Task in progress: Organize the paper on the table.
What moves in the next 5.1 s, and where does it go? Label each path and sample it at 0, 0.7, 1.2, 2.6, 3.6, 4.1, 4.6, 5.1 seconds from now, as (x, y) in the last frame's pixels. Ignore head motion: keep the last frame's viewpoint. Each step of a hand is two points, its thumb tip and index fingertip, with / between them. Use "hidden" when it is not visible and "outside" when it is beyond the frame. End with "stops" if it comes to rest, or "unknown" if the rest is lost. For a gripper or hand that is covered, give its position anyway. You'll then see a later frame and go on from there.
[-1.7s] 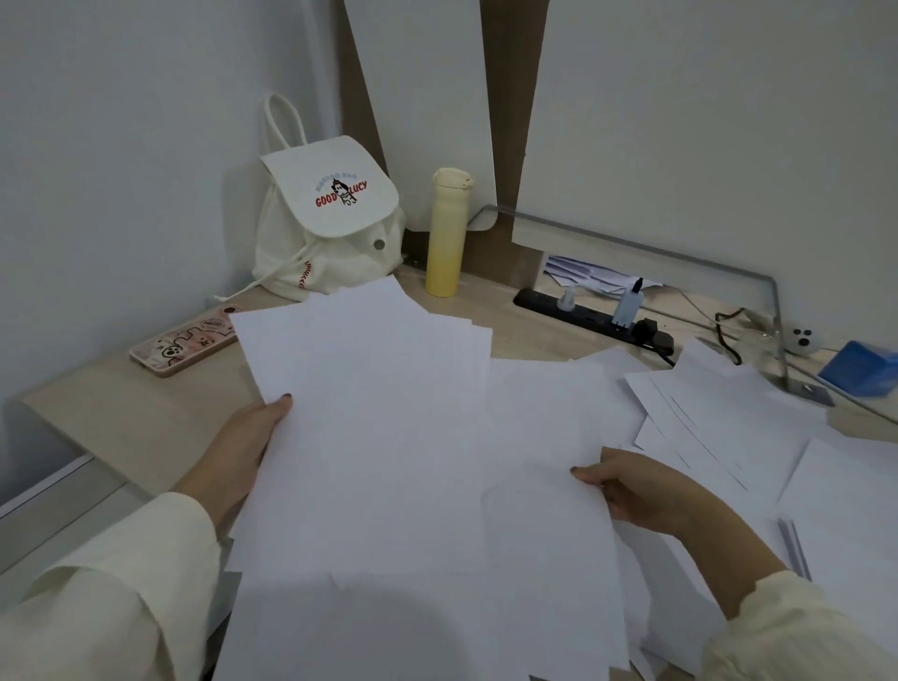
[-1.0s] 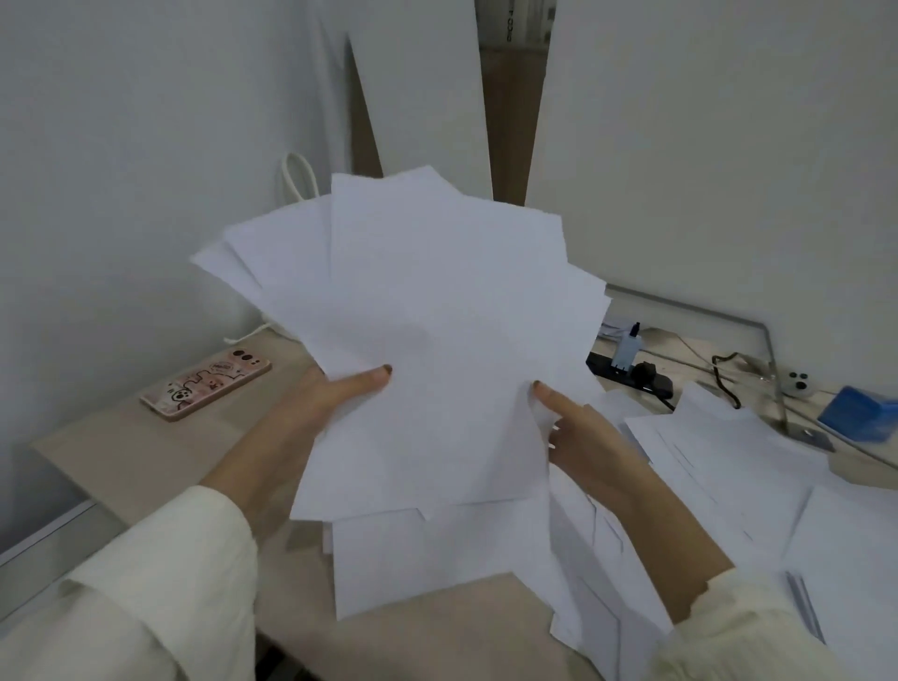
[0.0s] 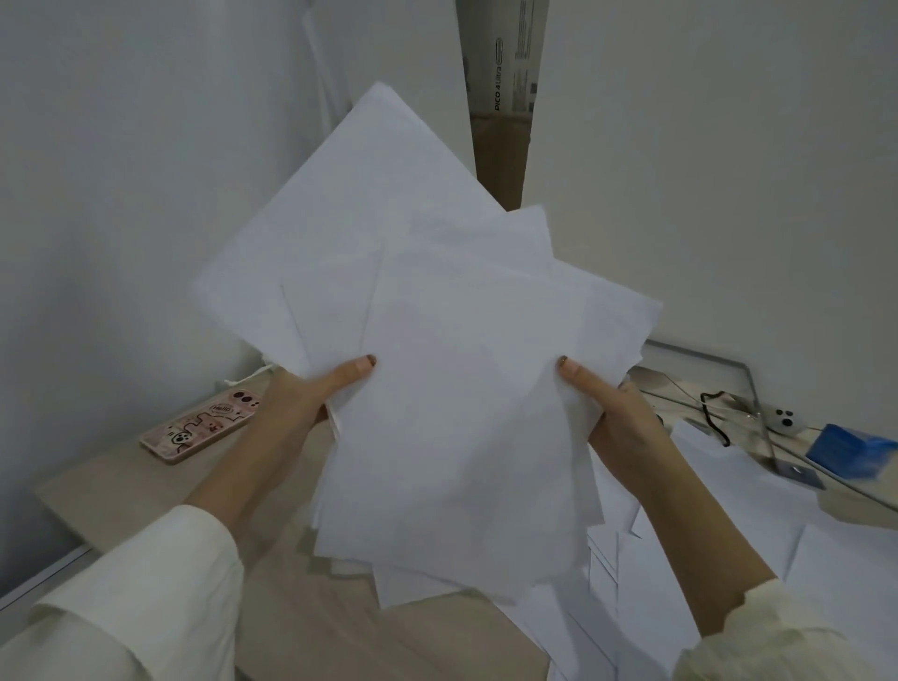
stack of white paper: (449, 379) (449, 409) (560, 464) (455, 395) (442, 407) (459, 438) (448, 491) (463, 434)
left hand: (375, 369)/(375, 348) (307, 276)/(333, 292) (262, 179)/(297, 171) (401, 355)/(394, 331) (347, 356)/(346, 339) (401, 384)/(378, 348) (389, 439)/(369, 422) (406, 459)/(385, 430)
right hand: (559, 364)/(546, 349) (518, 442)/(509, 436) (607, 449)/(608, 434) (539, 376)/(525, 355) (539, 412)/(521, 404) (548, 392)/(530, 353) (512, 453)/(502, 440) (510, 466)/(509, 448)

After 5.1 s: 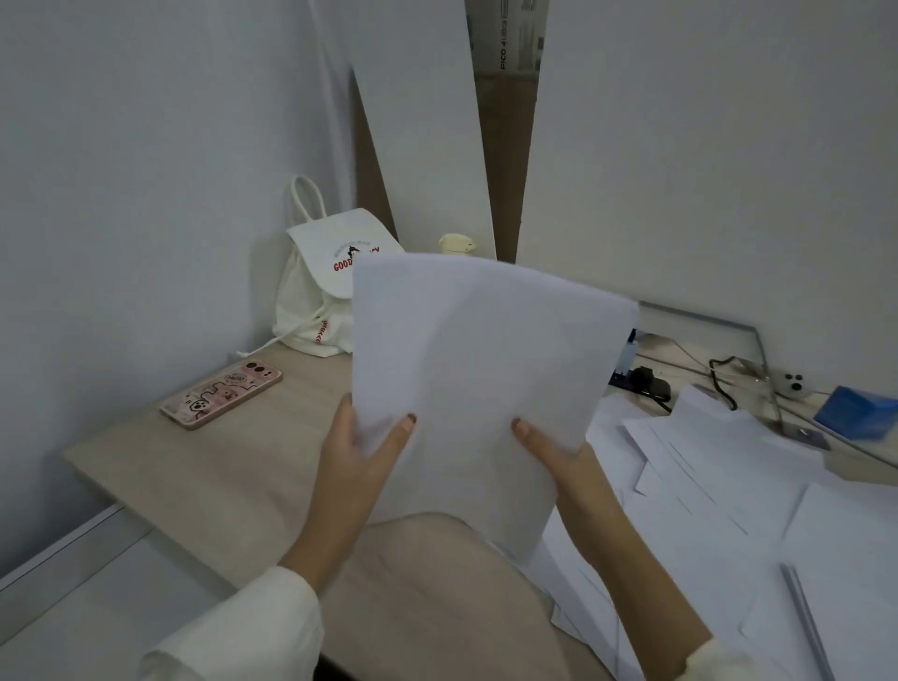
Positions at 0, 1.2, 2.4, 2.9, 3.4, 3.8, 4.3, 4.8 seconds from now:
stack of white paper: (470, 393) outside outside (754, 518) (758, 491) (499, 495) (346, 471) (333, 459)
left hand: (415, 417)/(395, 389) outside outside (824, 560)/(786, 500) (736, 511)/(721, 478) (436, 447)/(424, 412) (329, 527)/(346, 475) (316, 513)/(335, 470)
right hand: (516, 423)/(515, 407) outside outside outside outside (573, 495)/(559, 472) (370, 473)/(360, 474) (374, 500)/(361, 488)

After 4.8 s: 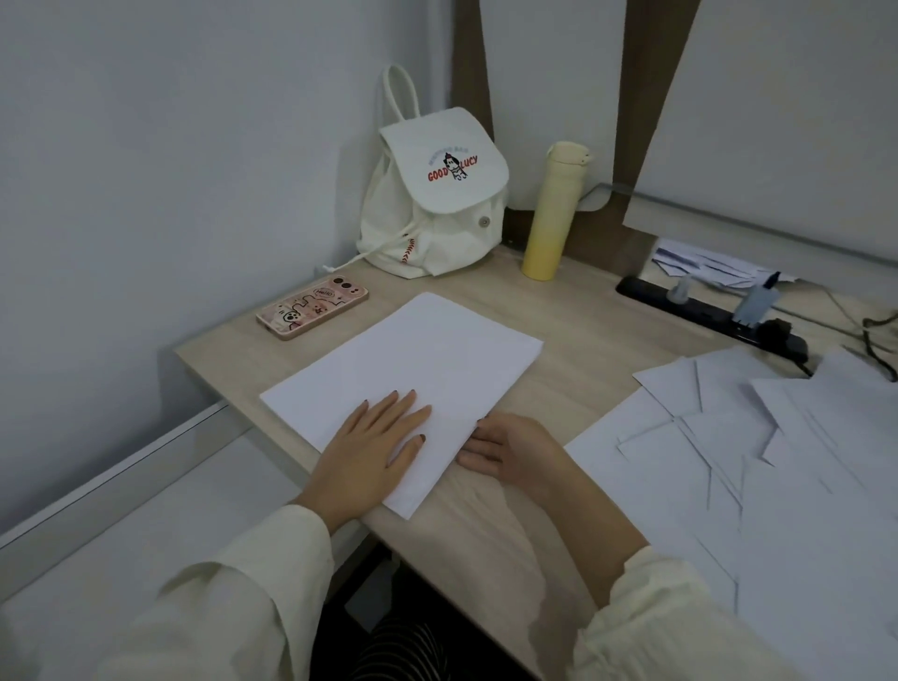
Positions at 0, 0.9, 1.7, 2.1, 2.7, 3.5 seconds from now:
stack of white paper: (410, 382) (434, 377) stops
bunch of white paper sheets: (814, 498) outside outside outside outside outside
left hand: (419, 439)/(428, 395) (822, 479)/(771, 415) (740, 428)/(728, 428) (654, 447)/(660, 454) (687, 451)/(679, 449) (611, 463)/(607, 437)
right hand: (471, 431)/(457, 417) outside outside outside outside outside

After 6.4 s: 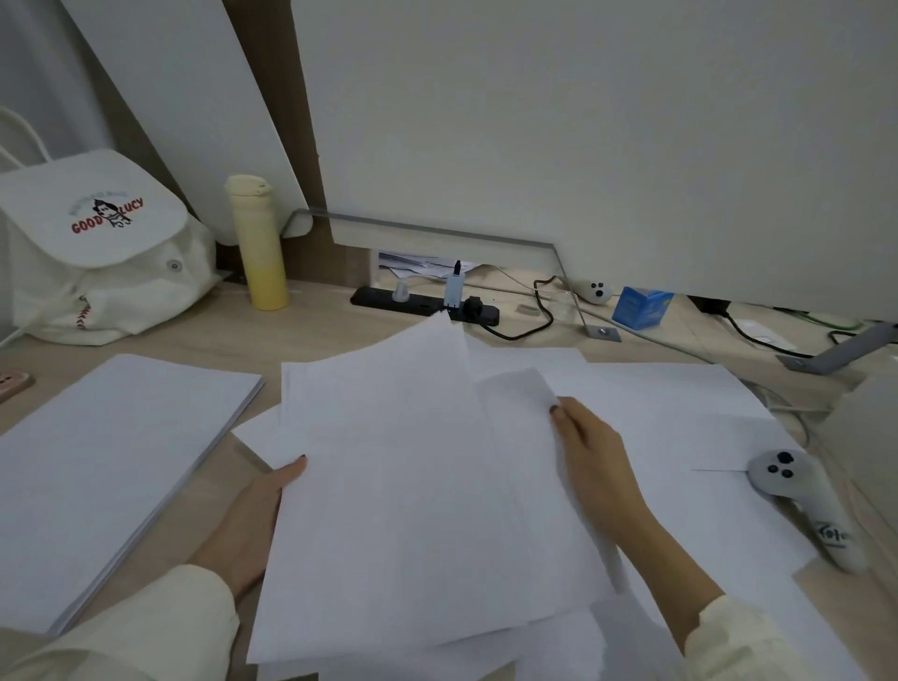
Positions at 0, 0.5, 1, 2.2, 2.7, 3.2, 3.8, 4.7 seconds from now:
bunch of white paper sheets: (414, 498) (403, 505) (411, 493) (404, 499) (396, 473) (424, 511) (410, 515) (414, 509)
right hand: (557, 407)/(546, 434) (522, 442)/(540, 426) (544, 404)/(557, 424) (489, 532)/(482, 512) (557, 403)/(537, 413) (506, 410)/(501, 415) (597, 305)/(590, 310) (478, 424)/(490, 407)

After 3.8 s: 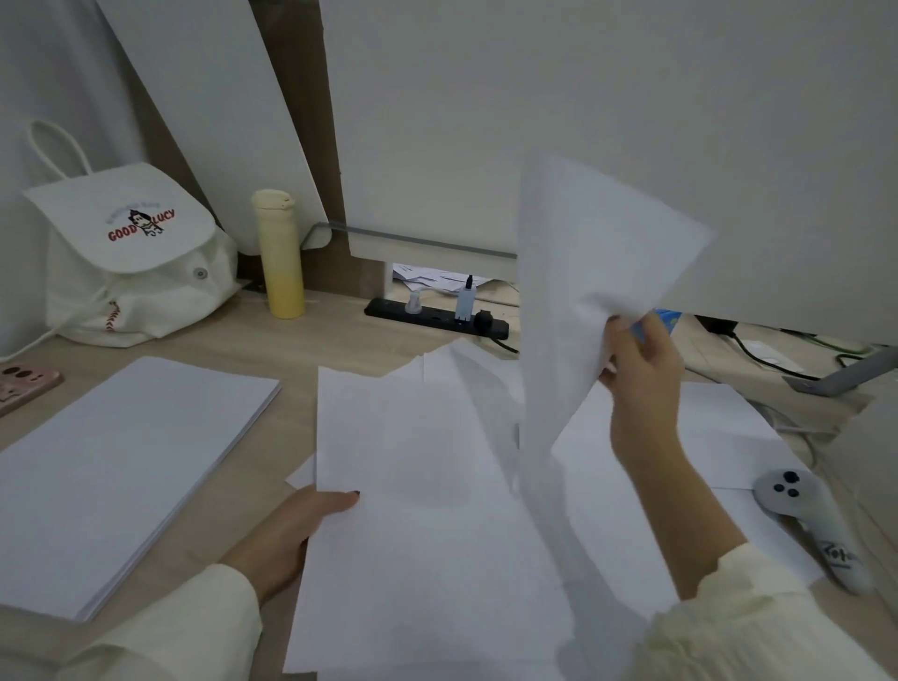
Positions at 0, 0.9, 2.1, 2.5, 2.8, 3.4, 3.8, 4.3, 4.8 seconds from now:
bunch of white paper sheets: (421, 520) (427, 515) (474, 387) (479, 384) (487, 391) (323, 386) (150, 453) (138, 466) (139, 474)
left hand: (368, 502)/(372, 492) (377, 468)/(375, 451) (421, 389)/(410, 362) (441, 408)/(408, 375) (422, 422)/(396, 390) (204, 357)/(213, 340) outside outside outside
right hand: (607, 321)/(601, 326) (489, 434)/(501, 418) (536, 384)/(529, 369) (548, 409)/(543, 387) (547, 425)/(542, 403) (393, 401)/(408, 433) (209, 446)/(196, 458) (178, 459)/(178, 478) (168, 467)/(175, 497)

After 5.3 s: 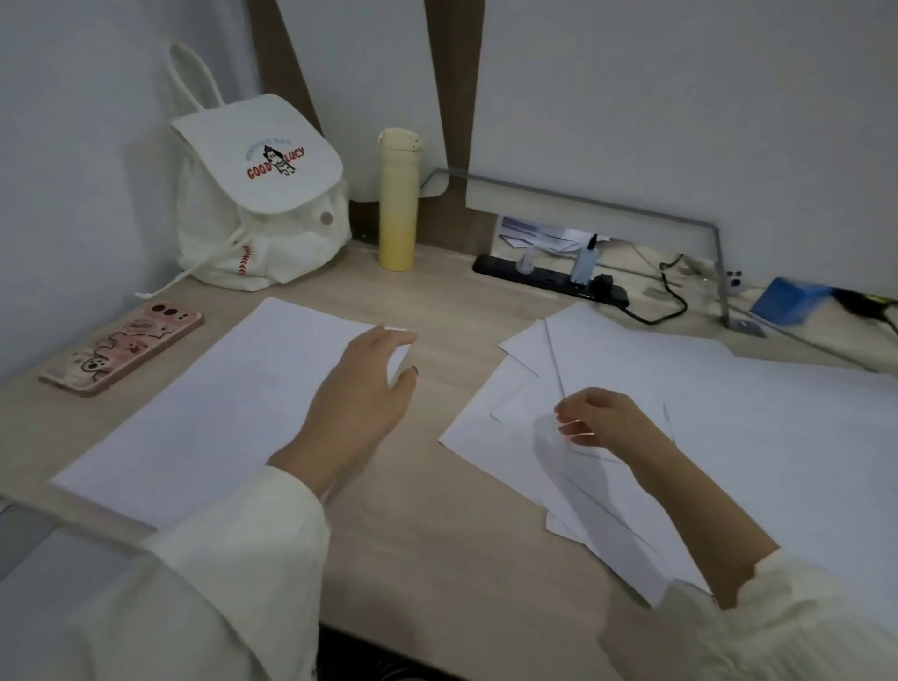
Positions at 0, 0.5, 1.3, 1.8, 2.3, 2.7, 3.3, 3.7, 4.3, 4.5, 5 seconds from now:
bunch of white paper sheets: (730, 449) (742, 497) (761, 521) (742, 526) (753, 532) (786, 548) (765, 565) (757, 571) (860, 521) (832, 582) (753, 579)
left hand: (410, 361)/(415, 325) (588, 424)/(555, 395) (651, 519)/(645, 527) (589, 493)/(585, 479) (587, 493)/(578, 482) (587, 492)/(585, 479) (599, 440)/(578, 441) (584, 519)/(594, 502) (604, 373)/(566, 374) (561, 388)/(572, 383) (606, 326)/(623, 315)
right hand: (562, 407)/(554, 416) (835, 525)/outside (844, 522)/outside (854, 526)/outside (894, 547)/outside (886, 558)/(830, 521) (787, 544)/(774, 530) (778, 543)/(752, 533) outside/(873, 475) (876, 540)/(831, 520) (819, 567)/(808, 561)

